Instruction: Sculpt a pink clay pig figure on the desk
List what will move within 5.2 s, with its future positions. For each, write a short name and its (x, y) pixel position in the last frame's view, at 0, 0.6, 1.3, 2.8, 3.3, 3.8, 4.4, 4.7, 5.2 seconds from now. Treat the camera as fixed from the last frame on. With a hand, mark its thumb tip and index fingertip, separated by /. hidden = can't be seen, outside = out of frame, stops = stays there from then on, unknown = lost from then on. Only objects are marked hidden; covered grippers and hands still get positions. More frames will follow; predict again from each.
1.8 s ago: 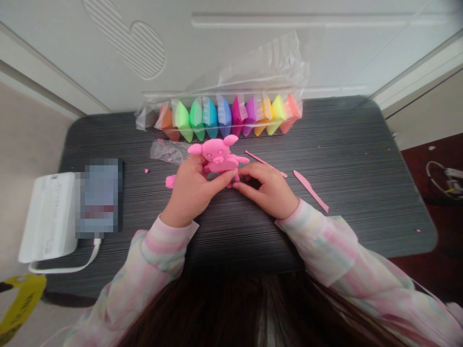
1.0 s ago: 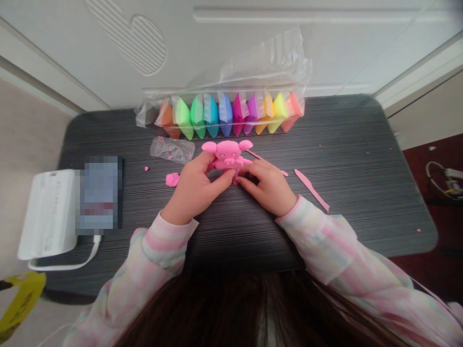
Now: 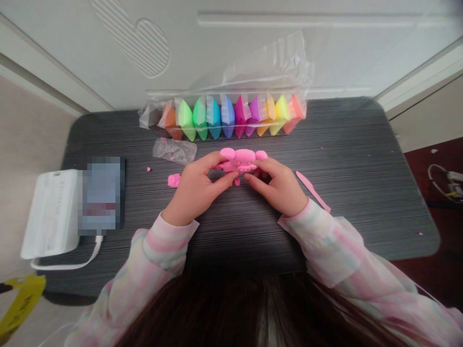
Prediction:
pink clay pig figure: (241, 162) (236, 159) (233, 158) (225, 178) (240, 167) (234, 161) (231, 163) (231, 165) (231, 169)
left hand: (235, 175)/(236, 165) (230, 168)/(233, 154) (221, 170)/(221, 151) (227, 192)/(225, 170) (226, 187)/(224, 181) (227, 183)/(226, 174) stops
right hand: (244, 179)/(241, 172) (242, 175)/(238, 162) (238, 167)/(235, 155) unknown

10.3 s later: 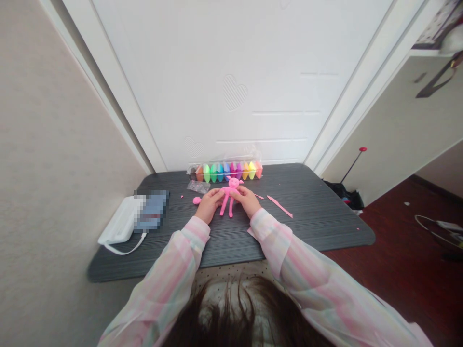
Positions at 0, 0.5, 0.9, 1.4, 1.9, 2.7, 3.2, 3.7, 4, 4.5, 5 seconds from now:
left hand: (224, 190)/(227, 191) (223, 191)/(226, 191) (224, 192)/(227, 191) (224, 191)/(226, 190) (224, 191)/(227, 191) (228, 197)/(226, 190) (230, 197)/(229, 192) (228, 195)/(229, 193) (229, 193)/(230, 193) (229, 195)/(230, 193) (226, 192)/(228, 195)

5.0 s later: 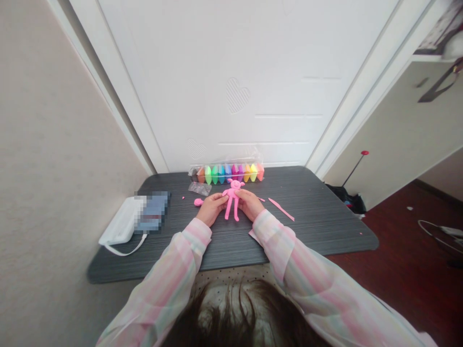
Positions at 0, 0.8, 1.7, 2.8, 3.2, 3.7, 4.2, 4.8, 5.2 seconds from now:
pink clay pig figure: (234, 194) (233, 194) (234, 192) (230, 192) (219, 187) (217, 189) (220, 191) stops
left hand: (227, 194)/(229, 196) (228, 194)/(231, 194) (233, 201)/(231, 198) (228, 197)/(224, 191) (220, 190)/(215, 188) (221, 193)/(220, 185) (224, 194)/(224, 189) (229, 195)/(229, 192) (224, 190)/(227, 192)
right hand: (234, 192)/(231, 192) (231, 196)/(229, 193) (233, 199)/(231, 195) (232, 201)/(232, 195) (233, 201)/(232, 193) (235, 199)/(233, 193) (234, 197)/(234, 192) (232, 197)/(232, 195) (229, 197)/(229, 195)

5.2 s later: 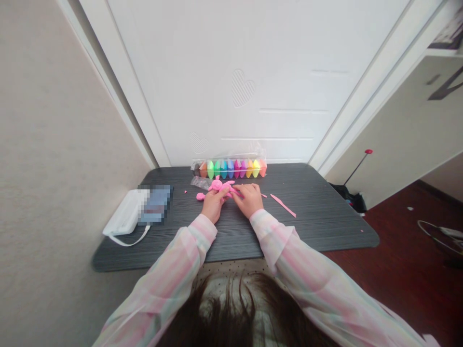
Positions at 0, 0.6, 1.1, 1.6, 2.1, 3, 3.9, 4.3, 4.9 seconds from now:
pink clay pig figure: (225, 188) (225, 189) (224, 188) (222, 189) (222, 188) (218, 187) (240, 187) (243, 187) (250, 187)
left hand: (227, 185)/(229, 187) (229, 188)/(229, 189) (229, 188)/(229, 188) (229, 188)/(229, 184) (230, 189)/(229, 189) (226, 187)/(226, 181) (236, 196)/(235, 185) (229, 196)/(232, 191) (233, 203)/(237, 203)
right hand: (231, 192)/(231, 190) (231, 193)/(231, 192) (230, 193)/(230, 191) (233, 194)/(232, 191) (231, 193)/(230, 192) (232, 193)/(231, 190) (240, 190)/(239, 187) (243, 190)/(242, 186) (247, 188)/(248, 182)

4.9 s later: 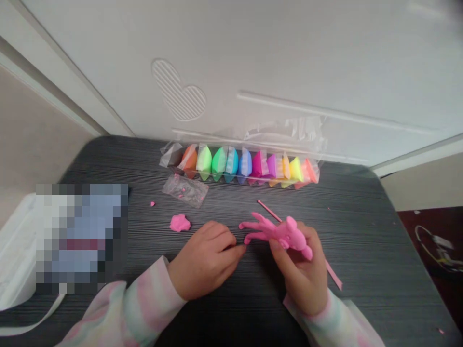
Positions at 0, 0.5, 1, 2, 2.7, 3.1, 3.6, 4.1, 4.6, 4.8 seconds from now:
pink clay pig figure: (281, 234) (285, 227) (283, 232) (289, 239) (288, 254) (258, 308) (249, 301) (244, 279) (246, 244) (251, 248)
left hand: (240, 255)/(247, 253) (237, 246)/(238, 238) (235, 242)/(238, 239) (235, 237)/(238, 238) (238, 241)/(240, 240) (235, 242)/(237, 229) (234, 236)/(240, 221) (241, 269)/(243, 259) (238, 246)/(240, 236) (242, 252)/(246, 243)
right hand: (274, 242)/(282, 231) (287, 232)/(289, 223) (283, 234)/(290, 219) (291, 249)/(296, 240) (282, 267)/(297, 261) (282, 314)/(270, 308) (271, 308)/(266, 335) (254, 286)/(250, 310) (260, 263)/(257, 236) (252, 262)/(250, 254)

